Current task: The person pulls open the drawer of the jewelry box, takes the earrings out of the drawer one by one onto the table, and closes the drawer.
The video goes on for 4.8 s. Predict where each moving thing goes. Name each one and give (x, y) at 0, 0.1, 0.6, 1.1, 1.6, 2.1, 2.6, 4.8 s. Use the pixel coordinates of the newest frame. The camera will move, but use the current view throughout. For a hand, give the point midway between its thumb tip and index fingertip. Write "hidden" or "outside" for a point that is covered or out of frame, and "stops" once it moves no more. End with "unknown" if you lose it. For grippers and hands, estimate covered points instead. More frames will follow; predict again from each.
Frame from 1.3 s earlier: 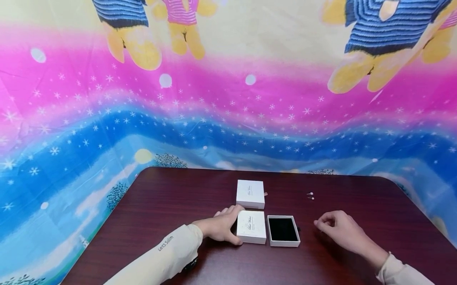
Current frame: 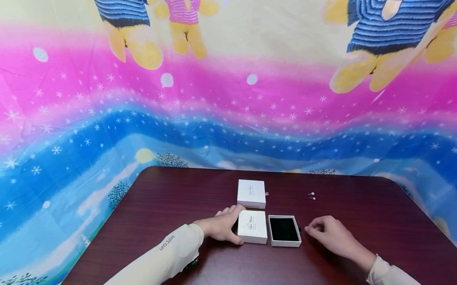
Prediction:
right hand: (308, 232) (307, 232) (303, 231) (302, 233) (299, 233) (300, 234) (298, 236) (292, 232)

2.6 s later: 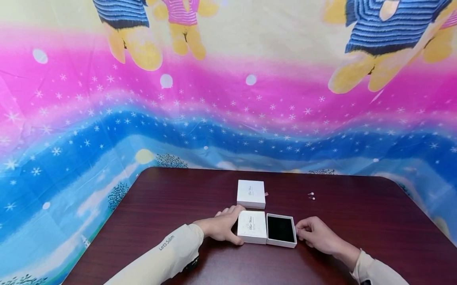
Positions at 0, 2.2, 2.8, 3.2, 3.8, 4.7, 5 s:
right hand: (298, 236) (291, 233) stops

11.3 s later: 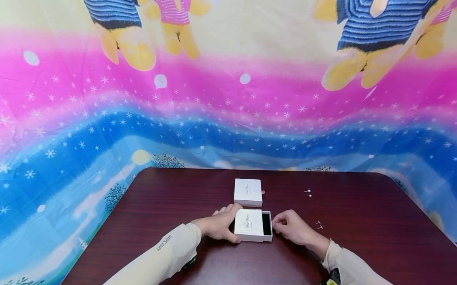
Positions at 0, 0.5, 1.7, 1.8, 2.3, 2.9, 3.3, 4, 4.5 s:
right hand: (274, 229) (273, 228) (270, 228) (269, 228) stops

